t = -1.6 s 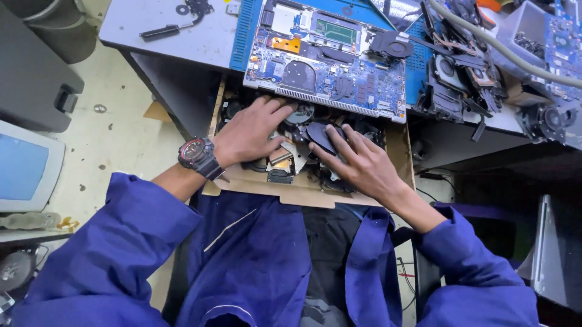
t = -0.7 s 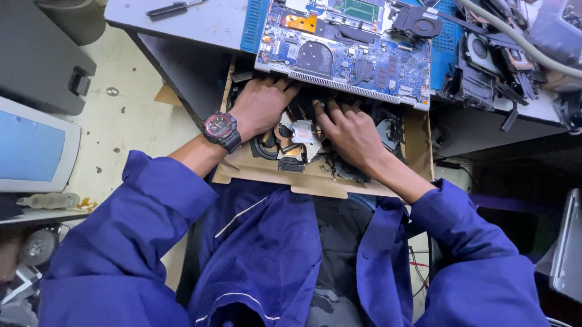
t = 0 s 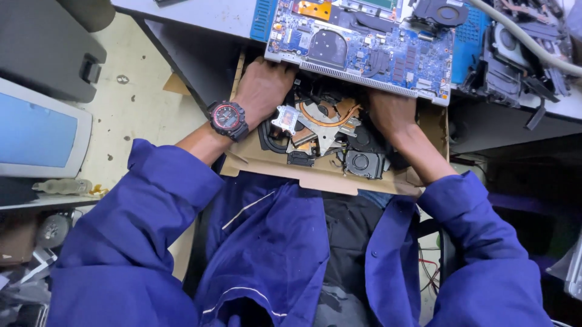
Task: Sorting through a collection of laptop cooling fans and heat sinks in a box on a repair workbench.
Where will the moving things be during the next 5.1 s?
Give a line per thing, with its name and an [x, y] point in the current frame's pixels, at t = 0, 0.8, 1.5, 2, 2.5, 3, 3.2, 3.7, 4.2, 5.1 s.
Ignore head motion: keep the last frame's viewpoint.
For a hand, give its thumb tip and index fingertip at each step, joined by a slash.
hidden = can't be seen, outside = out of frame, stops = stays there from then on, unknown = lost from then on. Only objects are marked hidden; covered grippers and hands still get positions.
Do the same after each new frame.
copper heat pipe with black fin block: hidden [290, 128] [281, 174] [281, 182] [280, 172] [281, 107] [252, 105] [252, 105] hidden hidden
silver fan with curved black heat pipe: hidden [322, 103] [320, 110] [290, 80] [258, 69] stops
left hand: [280, 74]/[284, 79] [307, 135]/[306, 123] [307, 177]/[305, 175] [309, 189]/[307, 191] [303, 174]/[313, 171] [318, 145]/[336, 124] [328, 165]/[348, 155] [295, 125]/[293, 91] [276, 104]/[284, 90] [281, 105]/[276, 85]
right hand: [377, 88]/[373, 91] [351, 108]/[362, 111] [339, 180]/[348, 152] [293, 137]/[310, 117] [326, 141]/[328, 148] [322, 154]/[316, 154] [309, 119]/[302, 120] [399, 139]/[389, 122] [535, 38]/[553, 17] outside

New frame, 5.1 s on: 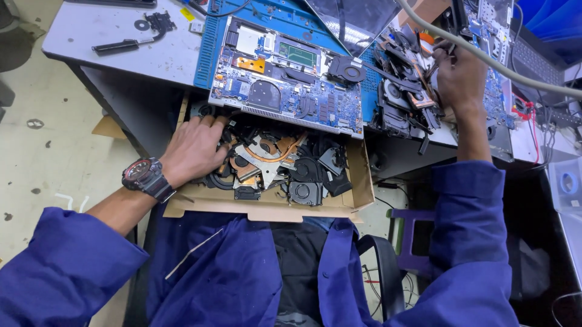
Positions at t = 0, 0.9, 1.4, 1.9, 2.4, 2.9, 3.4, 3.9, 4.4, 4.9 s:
black fan with long black heat pipe: [354, 70] [354, 70] [354, 70] [354, 70] [354, 70] [377, 61] [308, 175] [317, 169] [313, 165] [313, 165]
dark heat sink with long fin bar: [457, 36] [382, 157] [239, 153] hidden hidden hidden hidden hidden hidden hidden
left hand: [227, 144]/[221, 127] [228, 144]/[215, 138] [210, 134]/[213, 124] [235, 155]/[238, 136] [237, 153]/[237, 139] [236, 151]/[236, 132] [236, 155]/[235, 141] stops
right hand: [436, 51]/[435, 52] [354, 160]/[375, 130] [260, 156]/[252, 124] [366, 136]/[361, 122] [404, 81]/[403, 68] [427, 83]/[435, 52] [342, 208]/[343, 196] [337, 188]/[335, 176] [422, 144]/[425, 84] [418, 124]/[421, 89]

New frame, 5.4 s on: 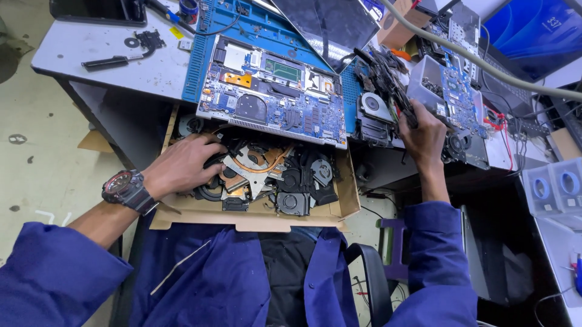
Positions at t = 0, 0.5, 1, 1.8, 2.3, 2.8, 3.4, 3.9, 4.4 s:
bundle of black heat pipes and fans: [389, 84] [386, 76] [397, 68] [388, 63] [398, 137] [275, 187] [267, 170] stops
left hand: [223, 166]/[224, 154] [223, 165]/[222, 152] [223, 165]/[223, 153] [222, 163]/[225, 146] [249, 183]/[249, 134] [235, 226]/[244, 219] [235, 202]/[232, 150] [232, 197]/[232, 169] [234, 192]/[237, 174]
right hand: [402, 114]/[408, 100] [410, 101]/[411, 94] [413, 86]/[418, 80] [400, 83]/[410, 75] [413, 145]/[437, 143] [297, 187]/[307, 168] [306, 174]/[318, 150] [303, 187]/[303, 167] [298, 185]/[300, 169]

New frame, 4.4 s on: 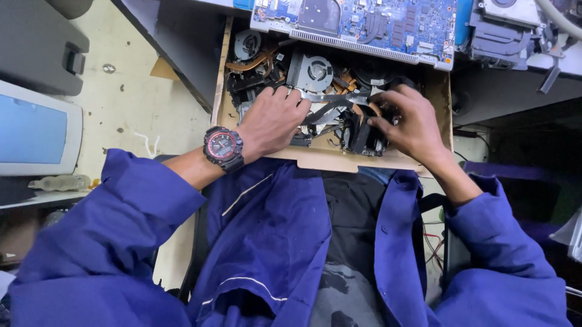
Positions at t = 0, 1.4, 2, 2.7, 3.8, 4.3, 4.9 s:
bundle of black heat pipes and fans: [332, 107] [333, 105] [332, 112] [327, 114] [334, 87] [327, 94] [334, 97]
left hand: [296, 127]/[299, 106] [299, 125]/[299, 113] [294, 120]/[292, 104] [282, 56]/[275, 58] [299, 95]/[289, 92] [279, 73]/[271, 50] [304, 116]/[303, 78]
right hand: [370, 121]/[375, 102] [352, 161]/[365, 121] [368, 128]/[378, 113] [360, 154]/[366, 117] [378, 133]/[379, 85] [376, 130]/[377, 99] [381, 112]/[375, 94]

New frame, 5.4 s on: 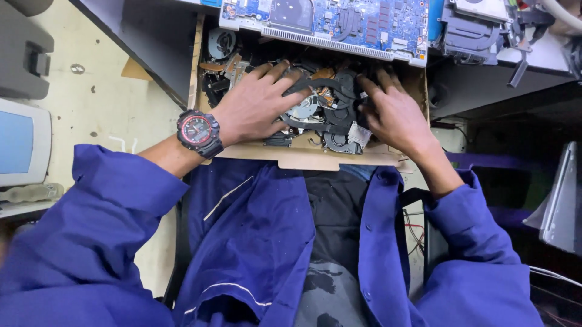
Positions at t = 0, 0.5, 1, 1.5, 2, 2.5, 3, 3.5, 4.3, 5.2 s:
left hand: [289, 126]/[307, 91] [292, 130]/[305, 91] [269, 84]/[291, 72] [298, 139]/[302, 106] [290, 146]/[294, 110] [299, 130]/[306, 97] [301, 125]/[306, 94] [301, 127]/[306, 94] [302, 125]/[307, 94] [305, 122]/[310, 94]
right hand: [361, 108]/[360, 75] [346, 135]/[347, 125] [358, 141]/[353, 130] [338, 134]/[342, 126] [436, 41]/[458, 29] [432, 32]/outside [454, 21]/outside [443, 31]/outside [513, 19]/outside outside

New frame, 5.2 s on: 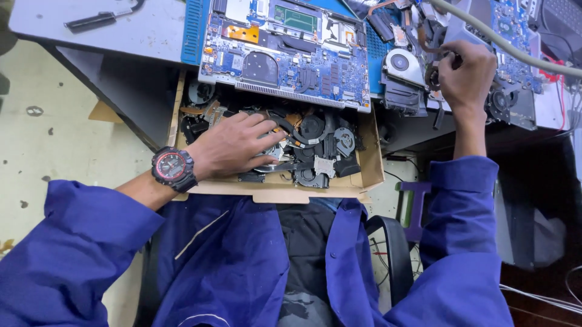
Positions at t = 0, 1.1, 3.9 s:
left hand: [276, 160]/[280, 136] outside/[3, 7] [24, 34]/[20, 53]
right hand: [450, 54]/[439, 49] [367, 94]/[397, 57] [388, 110]/[409, 75]

